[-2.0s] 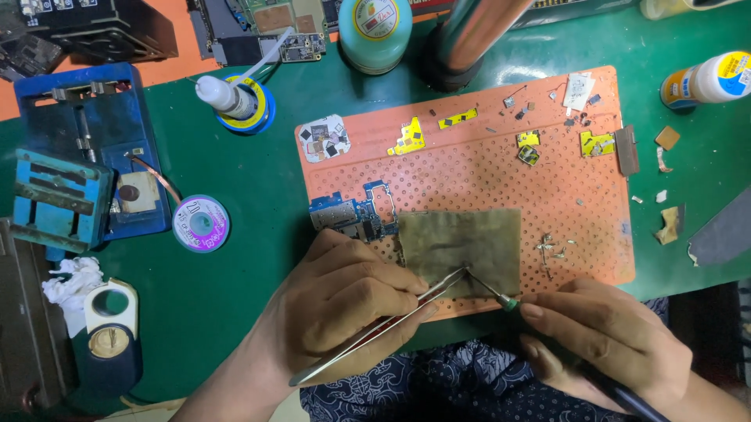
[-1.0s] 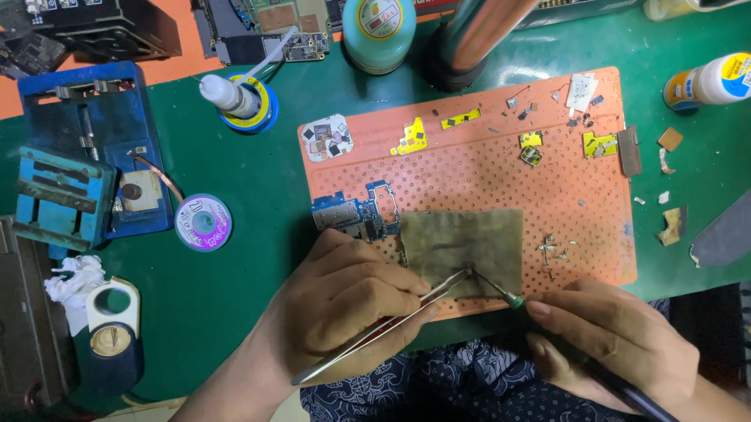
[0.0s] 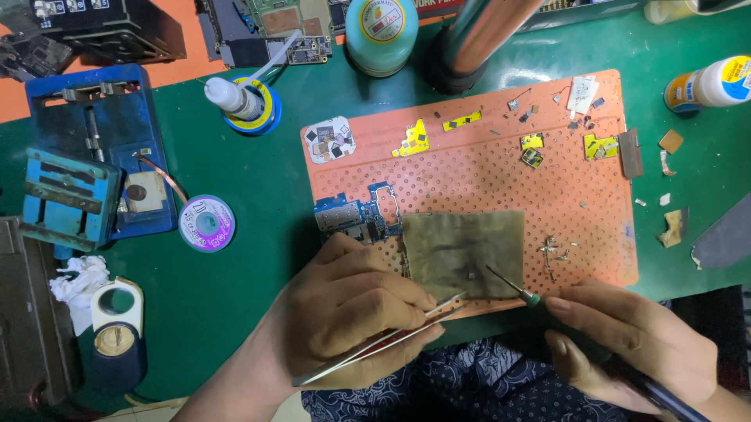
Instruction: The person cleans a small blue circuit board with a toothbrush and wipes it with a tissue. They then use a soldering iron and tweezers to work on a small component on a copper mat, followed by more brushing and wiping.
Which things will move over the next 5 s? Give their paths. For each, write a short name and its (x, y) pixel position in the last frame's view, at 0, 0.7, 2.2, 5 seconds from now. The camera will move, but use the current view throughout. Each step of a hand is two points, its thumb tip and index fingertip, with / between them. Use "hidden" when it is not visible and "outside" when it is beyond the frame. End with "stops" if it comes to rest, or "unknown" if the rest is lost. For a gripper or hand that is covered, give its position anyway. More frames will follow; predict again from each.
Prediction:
metal tweezers: (381, 341) (383, 331) (386, 334) (343, 387)
tiny chip component: (471, 275) (472, 275) (473, 279) (528, 349)
left hand: (442, 323)/(416, 321) (439, 310)/(413, 312) (441, 310)/(417, 314) (433, 350)/(395, 366)

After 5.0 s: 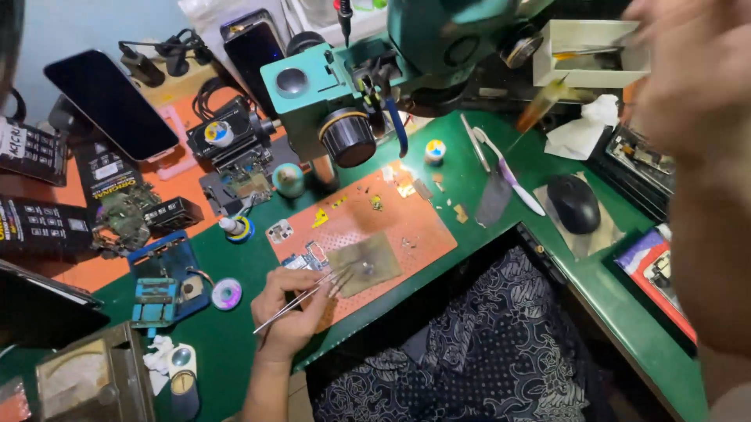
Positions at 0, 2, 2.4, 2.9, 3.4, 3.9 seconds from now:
metal tweezers: (293, 305) (315, 290) stops
purple and white toothbrush: (509, 175) hidden (371, 286) (363, 285) (375, 284) (377, 282)

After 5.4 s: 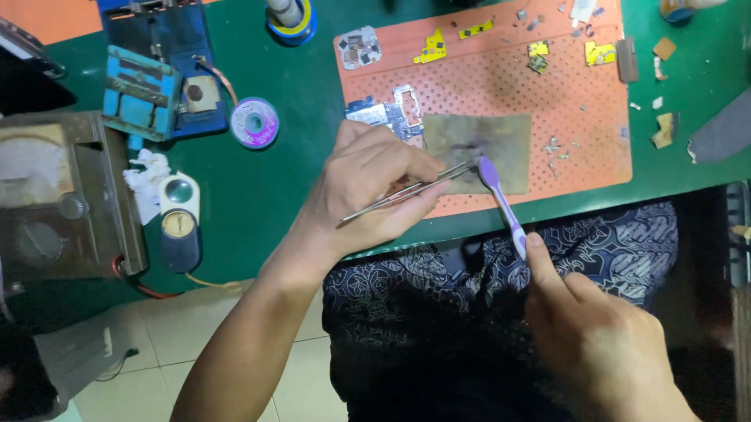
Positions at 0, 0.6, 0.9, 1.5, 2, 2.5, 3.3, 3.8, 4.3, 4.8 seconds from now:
metal tweezers: (408, 192) (411, 198) (398, 231) (717, 324) (683, 272) (700, 278) (680, 285) (676, 292) (668, 300) (605, 284)
purple and white toothbrush: (514, 226) outside outside hidden hidden hidden outside outside outside hidden
crumpled white tissue: (146, 172) (146, 172) (146, 172) (146, 172) (149, 166) (304, 243) (493, 157) (482, 159) (507, 170) (452, 224)
left hand: (449, 183)/(430, 189) (454, 193)/(437, 187) (455, 208)/(449, 194) (404, 293)/(391, 285) (130, 191)/(133, 172) (294, 273)/(302, 236) (492, 191)/(508, 176) (472, 177)/(495, 167) (512, 202)/(531, 171) (447, 234)/(455, 223)
right hand: (534, 295)/(531, 235) outside outside (701, 323)/(644, 277) (675, 264)/(637, 243) (674, 269)/(634, 247) (649, 283)/(613, 264) (644, 291)/(609, 269) (633, 305)/(606, 276) (591, 318)/(573, 266)

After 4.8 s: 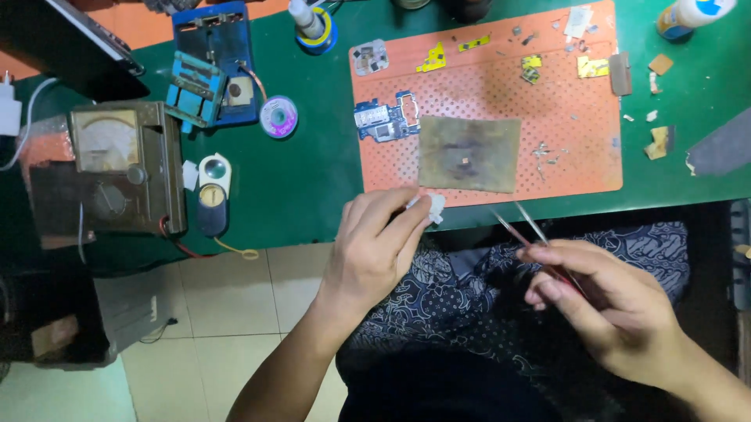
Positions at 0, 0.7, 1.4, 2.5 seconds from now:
metal tweezers: (561, 270) (482, 267) (525, 284) (601, 219)
crumpled white tissue: (431, 207) (417, 212) (400, 214) (271, 142)
white and dark folding magnifier: (214, 195) (214, 195) (214, 195) (465, 206)
left hand: (425, 215)/(429, 205) (418, 216)/(403, 229) (392, 218)/(383, 230) (443, 204)/(432, 187)
right hand: (547, 301)/(533, 251) (475, 278)/(459, 236) (515, 296)/(516, 249) (573, 216)/(568, 202)

